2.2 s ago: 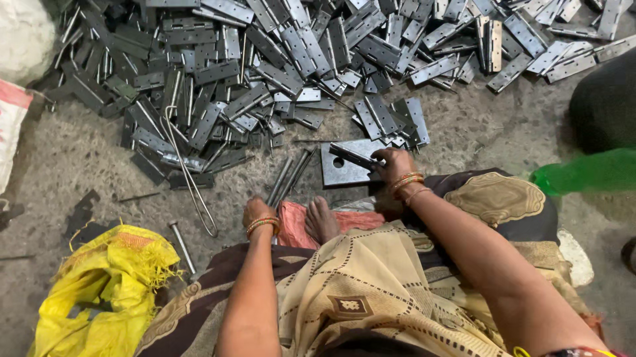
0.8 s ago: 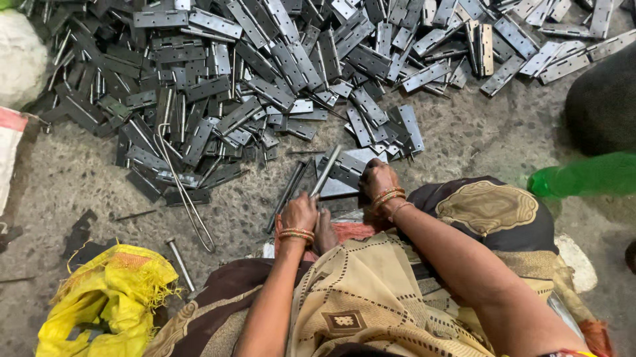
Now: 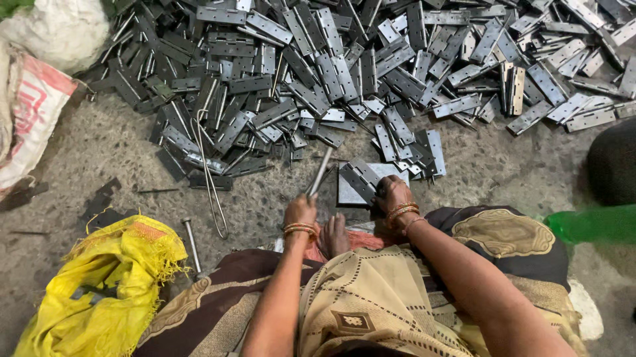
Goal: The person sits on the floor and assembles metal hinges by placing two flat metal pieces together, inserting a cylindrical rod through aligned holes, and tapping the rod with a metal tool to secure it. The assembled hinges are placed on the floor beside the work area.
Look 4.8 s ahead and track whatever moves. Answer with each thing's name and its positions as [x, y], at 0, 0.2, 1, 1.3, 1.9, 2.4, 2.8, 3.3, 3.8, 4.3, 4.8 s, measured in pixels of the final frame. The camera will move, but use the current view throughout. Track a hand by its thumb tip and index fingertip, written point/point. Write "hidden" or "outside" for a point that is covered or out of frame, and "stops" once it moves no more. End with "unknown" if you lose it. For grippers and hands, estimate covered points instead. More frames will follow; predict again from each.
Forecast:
thick steel rod: [319, 176] [283, 181] [273, 192] stops
bunch of steel hinges: [362, 182] [365, 181] [363, 183] [356, 185] [348, 175] [400, 155] [441, 146] [439, 145] [403, 156] [407, 154] [386, 151]
left hand: [313, 195]/[307, 201] [282, 196]/[274, 202] [392, 205]/[367, 173] [394, 207]/[371, 177] [361, 193]/[354, 170] [368, 160]/[370, 154] [380, 156]/[365, 154] [363, 156]/[355, 159] [345, 146]/[343, 144] [417, 169]/[420, 159] [377, 170]/[364, 147]
right hand: [375, 198]/[382, 186] [379, 199]/[387, 179] [447, 153]/[446, 147] [435, 146]/[436, 139] [432, 145]/[431, 139] [407, 146]/[408, 146] [450, 135]/[458, 137] [451, 137]/[460, 139] [425, 132]/[412, 142] [415, 136]/[403, 141] [383, 159]/[385, 152]

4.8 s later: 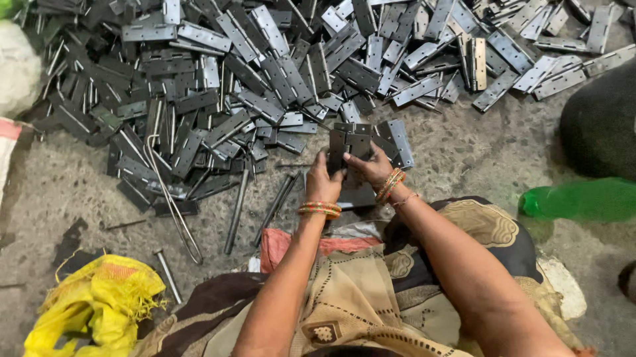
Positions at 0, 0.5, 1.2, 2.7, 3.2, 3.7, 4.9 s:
long steel striking bolt: [273, 209] [273, 209] [273, 209] outside [324, 174] [344, 187] [299, 149]
bunch of steel hinges: [350, 149] [352, 178] [348, 178] [347, 173] stops
left hand: [343, 170]/[326, 149] [339, 190]/[336, 168] [265, 222]/[256, 215] [141, 292]/[118, 253] [312, 194]/[312, 184] [326, 210]/[324, 197] [293, 187]/[294, 178]
right hand: [347, 158]/[350, 150] [344, 190]/[345, 170] [338, 189]/[335, 174] [335, 182]/[339, 166] [339, 175]/[342, 161] [337, 181]/[340, 165] [337, 179]/[340, 157]

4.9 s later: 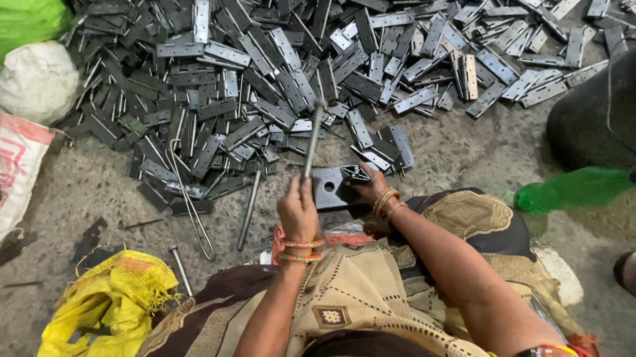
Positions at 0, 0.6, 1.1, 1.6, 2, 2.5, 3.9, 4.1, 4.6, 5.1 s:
long steel striking bolt: [312, 144] [336, 179] [327, 168] [308, 143] [332, 174] [278, 197] [292, 200] [291, 200] [292, 197] [284, 210]
left hand: [306, 180]/[306, 173] [329, 200]/[326, 196] [324, 197]/[321, 182] [308, 194]/[304, 184] [327, 199]/[324, 201] [275, 213]/[268, 210] [287, 220]/[277, 221] [287, 221]/[277, 219] [294, 210]/[286, 205] [371, 158]/[357, 145]
right hand: [344, 181]/[346, 161] [345, 185]/[347, 166] [347, 182]/[349, 161] [344, 181]/[350, 158] [346, 180]/[351, 160] [350, 184]/[352, 162] outside [463, 83]/[462, 75] [403, 138]/[405, 132] [401, 127]/[403, 121]

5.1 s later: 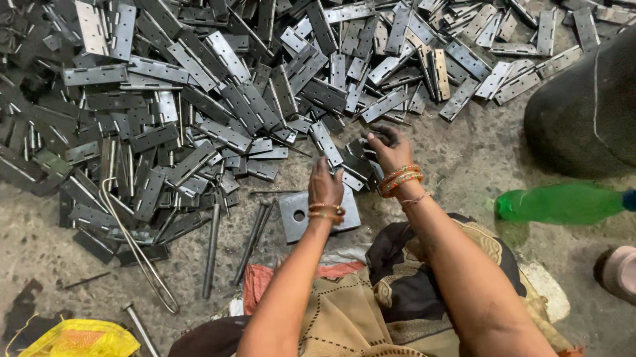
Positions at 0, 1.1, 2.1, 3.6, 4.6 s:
steel hinge with protruding pin: [326, 145] [244, 140] [322, 192] [307, 202] [308, 199]
left hand: [341, 171]/[324, 158] [259, 175]/[248, 165] [323, 200]/[320, 194] [306, 220]/[299, 215] [307, 224]/[297, 214]
right hand: [369, 136]/[371, 128] [346, 147]/[347, 138] [320, 173]/[323, 171] [340, 152]/[342, 147] [331, 168]/[335, 160]

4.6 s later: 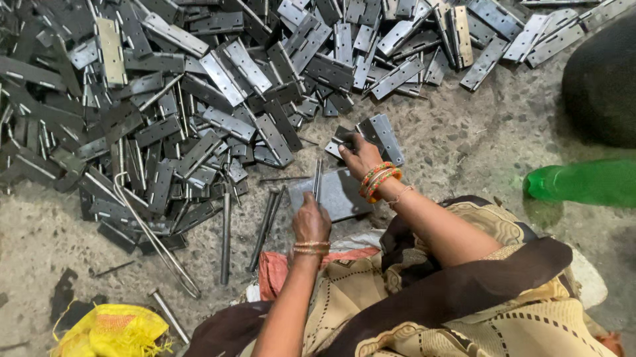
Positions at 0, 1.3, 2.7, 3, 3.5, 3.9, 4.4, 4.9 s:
steel hinge with protruding pin: [318, 183] [323, 173] [461, 57] stops
bunch of steel hinges: hidden [336, 127] [336, 127] [334, 127] [250, 125] [307, 187] [328, 171] [326, 165]
left hand: [320, 207]/[309, 198] [321, 191]/[329, 185] [321, 139]/[322, 124] [322, 144]/[319, 130] [272, 163]/[263, 153] [309, 208]/[301, 198] [334, 188]/[320, 180] [312, 172]/[316, 176]
right hand: [341, 149]/[345, 139] [320, 181]/[326, 164] [404, 89]/[411, 78] [398, 92]/[403, 81] [365, 116]/[364, 106] [354, 129]/[352, 120] [321, 161]/[331, 159] [329, 151]/[328, 149]

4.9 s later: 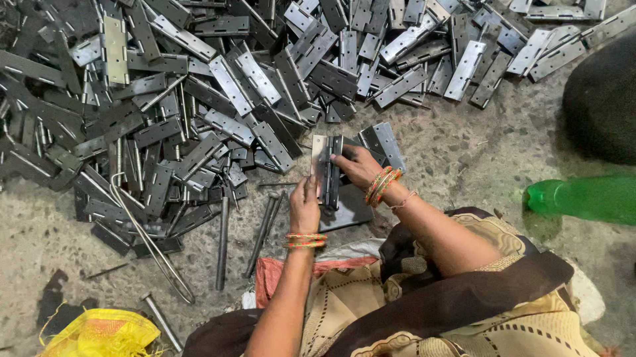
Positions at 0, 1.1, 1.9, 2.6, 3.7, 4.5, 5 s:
bunch of steel hinges: [327, 171] [319, 189] [348, 136] [388, 107] [351, 133] [342, 155] [326, 161]
left hand: [313, 178]/[317, 182] [315, 196]/[318, 200] [325, 157]/[327, 159] [337, 158]/[325, 152] [343, 171]/[348, 161] [252, 242]/[247, 238] [253, 237]/[256, 234]
right hand: [331, 157]/[329, 155] [368, 109]/[363, 107] [359, 115]/[356, 117] [402, 100]/[400, 94] [355, 124]/[364, 131] [336, 159]/[343, 146] [269, 239]/[278, 225]

